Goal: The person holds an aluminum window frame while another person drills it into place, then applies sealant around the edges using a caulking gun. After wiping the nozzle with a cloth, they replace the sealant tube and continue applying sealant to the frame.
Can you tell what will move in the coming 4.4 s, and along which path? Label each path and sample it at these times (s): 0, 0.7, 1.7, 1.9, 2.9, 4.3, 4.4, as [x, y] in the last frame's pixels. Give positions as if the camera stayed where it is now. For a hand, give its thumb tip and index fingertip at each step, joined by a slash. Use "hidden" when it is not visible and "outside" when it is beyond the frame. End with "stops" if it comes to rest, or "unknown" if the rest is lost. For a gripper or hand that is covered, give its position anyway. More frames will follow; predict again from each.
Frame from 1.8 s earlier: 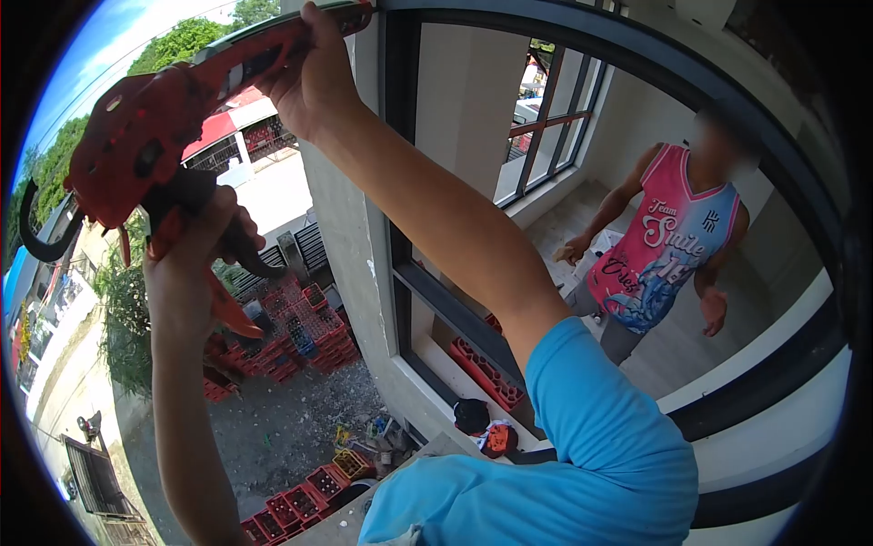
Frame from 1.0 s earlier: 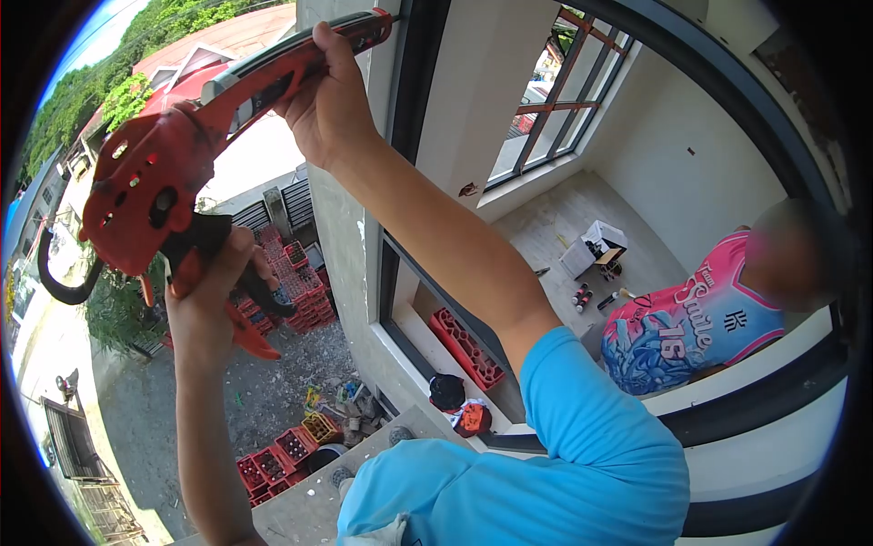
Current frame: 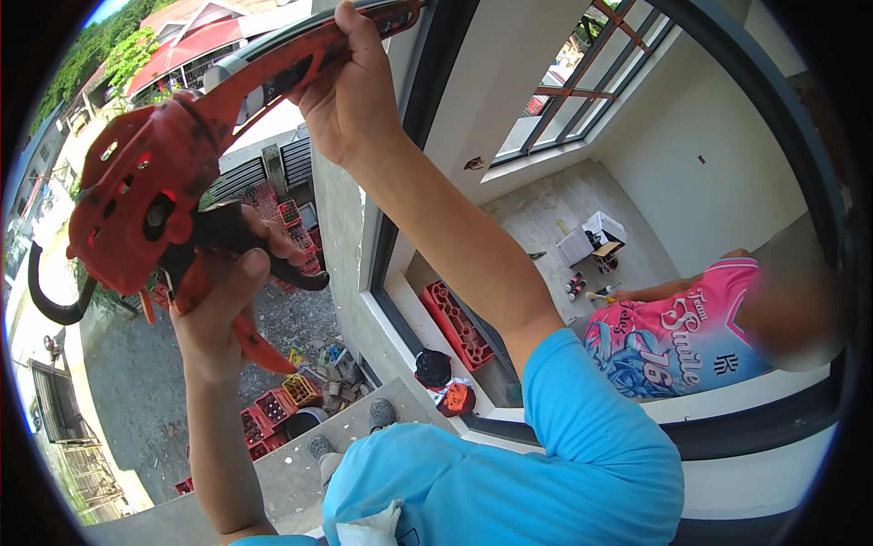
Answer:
red caulking gun: [198, 143] [227, 201] [259, 241] [263, 250] [279, 287] [285, 334] [286, 334]
silicone sealant tube: [286, 44] [290, 114] [299, 173] [302, 183] [308, 226] [306, 281] [307, 282]
gray sealant nozzle: hidden [394, 59] [374, 116] [373, 128] [364, 175] [353, 233] [354, 233]
left hand: [257, 259]/[257, 216] [278, 293]/[278, 277] [295, 311]/[297, 313] [296, 317]/[301, 323] [315, 342]/[314, 335] [315, 380]/[317, 369] [317, 381]/[318, 369]
right hand: [353, 9]/[323, 12] [338, 82]/[320, 92] [325, 150]/[313, 161] [323, 162]/[311, 175] [320, 212]/[323, 213] [314, 266]/[312, 273] [316, 266]/[313, 275]

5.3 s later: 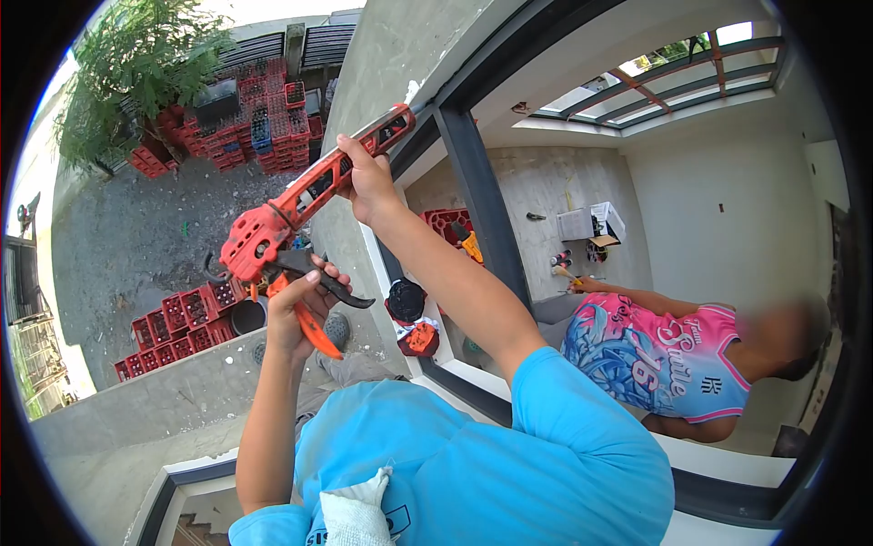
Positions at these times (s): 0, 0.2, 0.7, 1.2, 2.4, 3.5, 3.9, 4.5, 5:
red caulking gun: [289, 212] [288, 223] [284, 224] [280, 220] [250, 161] [352, 320] [428, 361] [358, 355] [227, 440]
silicone sealant tube: [338, 161] [333, 174] [325, 176] [324, 169] [325, 104] [474, 300] [530, 343] [491, 274] [359, 112]
gray sealant nozzle: [421, 108] [413, 106] [401, 107] [408, 96] [453, 58] [580, 325] [609, 365] hidden hidden
left hand: [311, 276]/[320, 263] [316, 284]/[323, 255] [314, 289]/[321, 265] [311, 299]/[320, 275] [270, 290]/[285, 255] [195, 335]/[309, 323] [296, 364]/[384, 331] [227, 420]/[255, 350] [176, 529]/[181, 479]
right hand: [345, 137]/[345, 146] [340, 144]/[351, 149] [338, 144]/[342, 154] [343, 128]/[338, 142] [361, 70]/[345, 83] [481, 307]/[471, 299] [542, 353]/[536, 345] [407, 337]/[414, 286] [235, 495]/[178, 471]

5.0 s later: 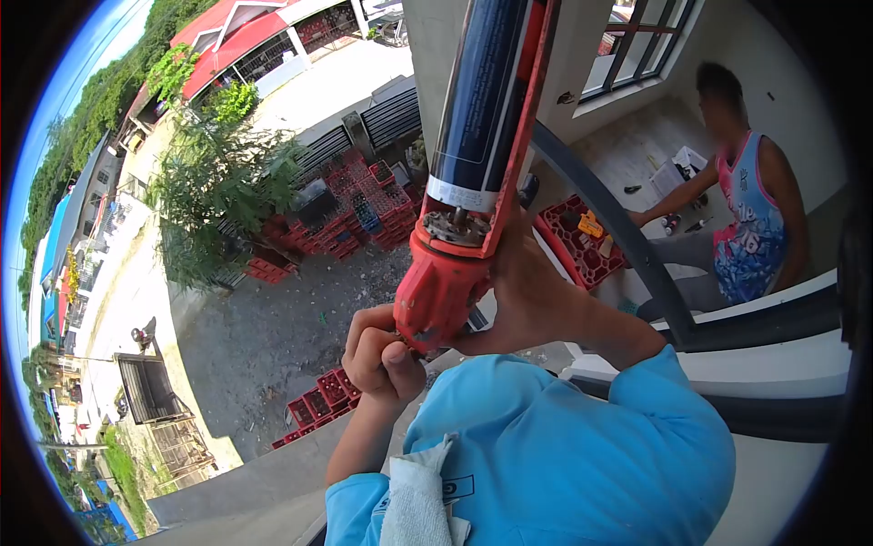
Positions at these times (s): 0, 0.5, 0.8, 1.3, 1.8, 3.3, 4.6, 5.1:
red caulking gun: [457, 239] [524, 199] [504, 211] [495, 226] [489, 245] [636, 170] [514, 339] [505, 381]
silicone sealant tube: [483, 89] [555, 142] [540, 145] [500, 96] [477, 38] [704, 59] [525, 300] [510, 358]
gray sealant nozzle: hidden hidden hidden hidden hidden hidden [577, 200] [575, 286]
left hand: [402, 342]/[403, 340] [495, 315]/[441, 308] [461, 328]/[430, 326] [435, 309]/[472, 318] [442, 324]/[481, 348] [496, 446]/[462, 431] [498, 324]/[498, 304] [448, 363]/[471, 377]
right hand: [450, 334]/[438, 225] [461, 286]/[470, 215] [457, 281]/[462, 207] [461, 320]/[504, 195] [481, 357]/[536, 137] [568, 252]/[629, 141] [571, 231]/[578, 261] [572, 298]/[568, 307]

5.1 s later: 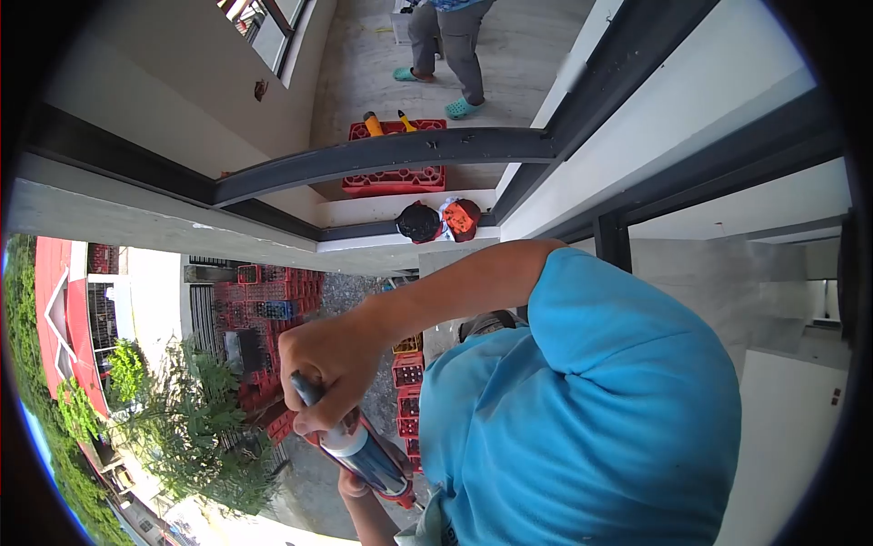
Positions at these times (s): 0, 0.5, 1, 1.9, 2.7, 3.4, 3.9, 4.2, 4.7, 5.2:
red caulking gun: [382, 478] [378, 481] [349, 461] [320, 449] [313, 439] [321, 431] [283, 409] [280, 405] stops
silicone sealant tube: [366, 457] [342, 465] [317, 479] [269, 476] [251, 465] [259, 464] [255, 451] [257, 431] [256, 435] [259, 427]
gray sealant nozzle: [308, 392] [293, 387] [274, 381] [206, 368] [175, 357] [185, 369] [185, 358] [195, 327] [191, 336] [195, 328]
left hand: [351, 484]/[390, 450] [355, 470]/[378, 435] [357, 469]/[364, 424] [311, 451]/[328, 391] [297, 448]/[320, 385] [298, 442]/[326, 376] [311, 430]/[300, 372] [312, 416]/[294, 371] stops
right hand: [305, 433]/[336, 398] [297, 440]/[322, 396] [282, 438]/[300, 392] [232, 403]/[216, 383] [206, 392]/[189, 368] [206, 386]/[184, 371] [201, 371]/[177, 358] [209, 350]/[195, 324] [210, 350]/[189, 340] [209, 337]/[195, 333]

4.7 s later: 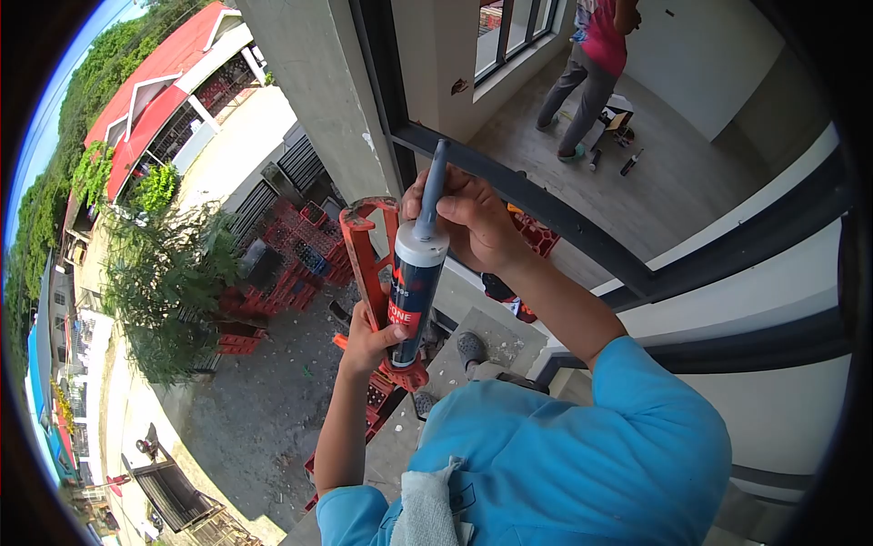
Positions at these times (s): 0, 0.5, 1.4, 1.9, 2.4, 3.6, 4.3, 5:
red caulking gun: [375, 307] [381, 301] [372, 309] [411, 295] [439, 277] [442, 306] [438, 290] [373, 341]
silicone sealant tube: [413, 292] [418, 292] [396, 314] [428, 290] [483, 268] [531, 252] stops
gray sealant nozzle: [432, 187] [443, 186] [451, 207] [473, 284] [512, 254] hidden hidden [516, 297]
left hand: [408, 332]/[408, 292] [413, 330]/[411, 289] [391, 337]/[406, 307] [434, 300]/[425, 288] [449, 271]/[442, 279] [447, 292]/[441, 293] [451, 292]/[442, 290] [385, 338]/[377, 332]
right hand: [440, 208]/[422, 188] [449, 201]/[438, 189] [455, 227]/[435, 211] [457, 295]/[449, 293] [494, 253]/[490, 256] [542, 241]/[541, 248] [520, 309]/[517, 308] [519, 296]/[505, 291]

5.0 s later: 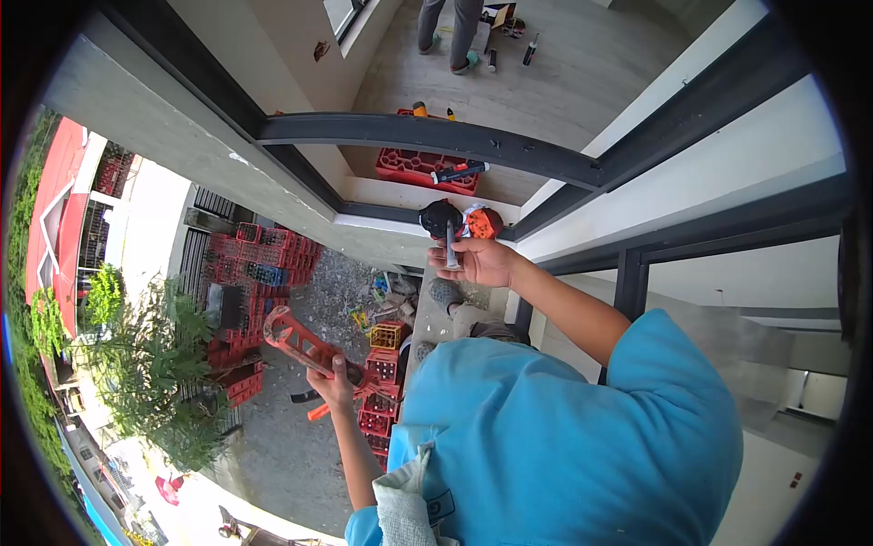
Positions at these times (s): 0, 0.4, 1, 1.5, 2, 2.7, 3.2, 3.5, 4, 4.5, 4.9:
red caulking gun: [330, 362] [336, 379] [335, 373] [313, 336] [292, 184] [340, 34] [339, 31] [341, 18] [337, 16] [333, 19] [320, 28]
gray sealant nozzle: [452, 247] [478, 207] [524, 154] [541, 136] [568, 114] [564, 115] stops
left hand: [338, 355]/[330, 349] [341, 371]/[333, 362] [343, 370]/[333, 358] [320, 349]/[307, 308] [230, 158]/[274, 140] outside outside outside outside outside outside
right hand: [455, 245]/[437, 246] [478, 213]/[467, 207] [525, 156]/[515, 152] [544, 138]/[536, 134] [565, 115]/[564, 110] [561, 118]/[563, 114] stops

